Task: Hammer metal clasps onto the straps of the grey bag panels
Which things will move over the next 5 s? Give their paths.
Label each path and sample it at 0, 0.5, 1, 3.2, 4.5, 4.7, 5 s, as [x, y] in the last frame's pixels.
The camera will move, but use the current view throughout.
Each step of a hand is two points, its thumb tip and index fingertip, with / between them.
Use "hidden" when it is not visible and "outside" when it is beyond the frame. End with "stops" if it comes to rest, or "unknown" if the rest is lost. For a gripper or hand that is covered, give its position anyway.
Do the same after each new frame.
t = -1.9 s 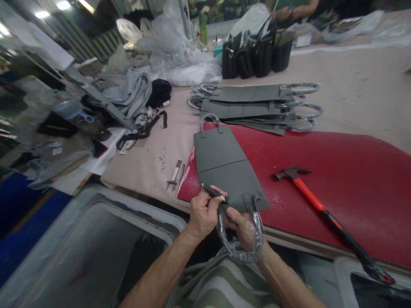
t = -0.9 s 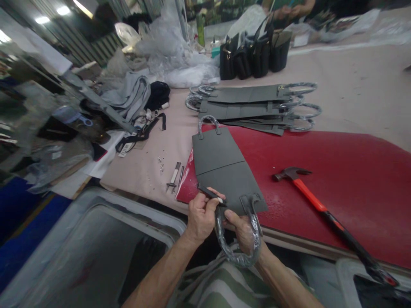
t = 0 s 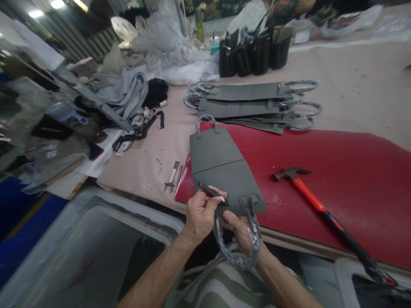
claw hammer with red and black handle: [324, 211] [324, 211] [324, 211] [293, 227] [258, 200] stops
flat metal punch with white tape: [211, 192] [214, 192] [220, 187] [232, 199] [213, 197] [214, 199] [217, 199]
left hand: [218, 196]/[219, 193] [220, 196]/[223, 193] [225, 193]/[227, 190] [233, 203]/[236, 199] [220, 200]/[221, 197] [220, 202]/[223, 199] [222, 202]/[224, 199]
right hand: [224, 210]/[219, 201] [224, 210]/[220, 203] [225, 213]/[223, 218] [300, 230]/[308, 239] [248, 194]/[254, 197] stops

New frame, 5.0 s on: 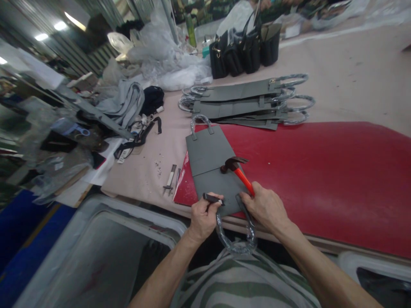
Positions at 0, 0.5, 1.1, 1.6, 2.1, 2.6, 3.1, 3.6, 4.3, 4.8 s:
claw hammer with red and black handle: [256, 197] [256, 198] [257, 198] [288, 208] [303, 244] [286, 221] [252, 196] [256, 195] [257, 195] [279, 204]
flat metal punch with white tape: [213, 198] [213, 198] [216, 199] [219, 201] [221, 200] [220, 201] [217, 206] [216, 196] [222, 198] [226, 199]
left hand: [218, 201]/[220, 198] [218, 201]/[221, 199] [219, 202]/[223, 199] [222, 204]/[225, 200] [223, 203]/[226, 200] [223, 204]/[225, 200] [220, 206]/[224, 202] [222, 199]/[224, 197] [225, 201]/[228, 198] [227, 203]/[231, 200]
right hand: [244, 192]/[251, 194] [244, 192]/[251, 194] [244, 193]/[251, 194] [265, 201]/[276, 215] [293, 233]/[292, 243] [265, 216]/[279, 230] [238, 191]/[242, 194] [241, 190]/[246, 193] [241, 189]/[246, 192] [264, 197]/[274, 211]

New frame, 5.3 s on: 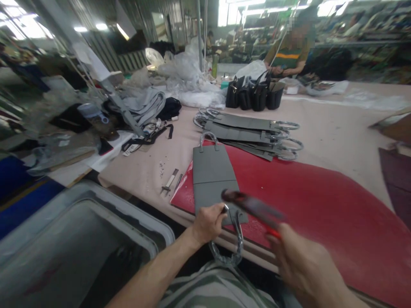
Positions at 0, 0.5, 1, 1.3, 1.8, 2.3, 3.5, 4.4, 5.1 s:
claw hammer with red and black handle: [283, 244] [295, 235] [290, 224] [290, 224] [290, 224] [290, 224] [290, 224] [290, 224] [284, 244]
flat metal punch with white tape: [225, 209] [225, 208] [212, 194] [164, 166] [170, 171] stops
narrow metal punch: [172, 178] [172, 178] [172, 178] [172, 178] [172, 178] [176, 172] [214, 204] [218, 210] [220, 210]
left hand: [222, 214]/[227, 210] [223, 214]/[226, 212] [214, 196]/[214, 195] [169, 171]/[169, 173] [169, 182]/[170, 180] [179, 177]/[178, 178] [215, 200]/[214, 203] [218, 211]/[222, 211] [220, 211]/[223, 213]
right hand: [277, 238]/[281, 250] [278, 224]/[285, 240] [246, 218]/[246, 206] [233, 226]/[238, 209] [232, 224]/[238, 208] [233, 221]/[238, 206] [232, 223]/[238, 208] [241, 223]/[244, 211] [272, 220]/[276, 226]

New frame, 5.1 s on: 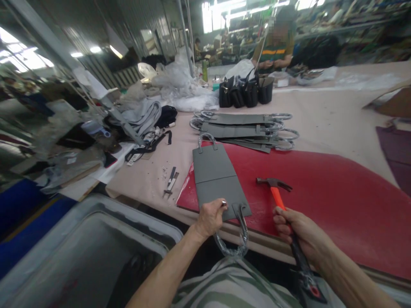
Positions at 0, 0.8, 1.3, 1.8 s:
claw hammer with red and black handle: [288, 228] [280, 219] [289, 210] [284, 208]
right hand: [274, 207]/[280, 213] [271, 217]/[279, 229] [278, 207]/[286, 221] [237, 215]/[236, 199]

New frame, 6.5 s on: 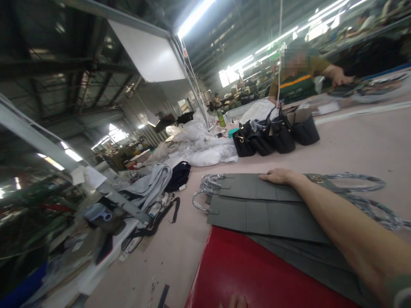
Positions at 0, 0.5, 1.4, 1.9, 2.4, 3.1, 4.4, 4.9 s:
stack of grey bag panels: [270, 212] [274, 232] [264, 279] [256, 300] [251, 300] outside stops
right hand: [258, 176]/[267, 176] [256, 192]/[265, 186] [253, 245]/[258, 224] outside/[394, 287] outside unknown

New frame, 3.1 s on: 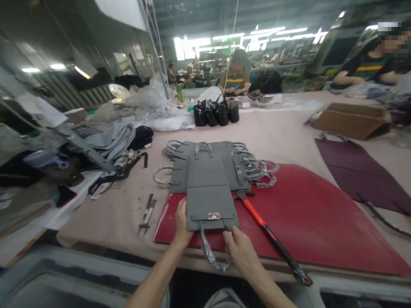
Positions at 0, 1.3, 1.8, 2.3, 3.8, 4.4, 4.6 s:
metal dividers: [148, 217] [148, 217] [148, 217] [143, 221] [189, 215] [184, 215] [181, 217]
grey bag panel with metal clasp: [209, 188] [212, 190] [210, 190] [210, 190] [214, 199] [215, 195] [213, 195]
left hand: [191, 208]/[192, 199] [191, 214]/[196, 202] [150, 214]/[147, 214] [152, 221]/[146, 224] [196, 218]/[197, 217] [191, 220]/[192, 219] [188, 222]/[190, 220]
right hand: [227, 230]/[228, 241] [226, 225]/[231, 214] [225, 226]/[229, 212] [227, 227]/[230, 214] [214, 247]/[213, 256] [203, 249]/[203, 253] [204, 250]/[202, 249]

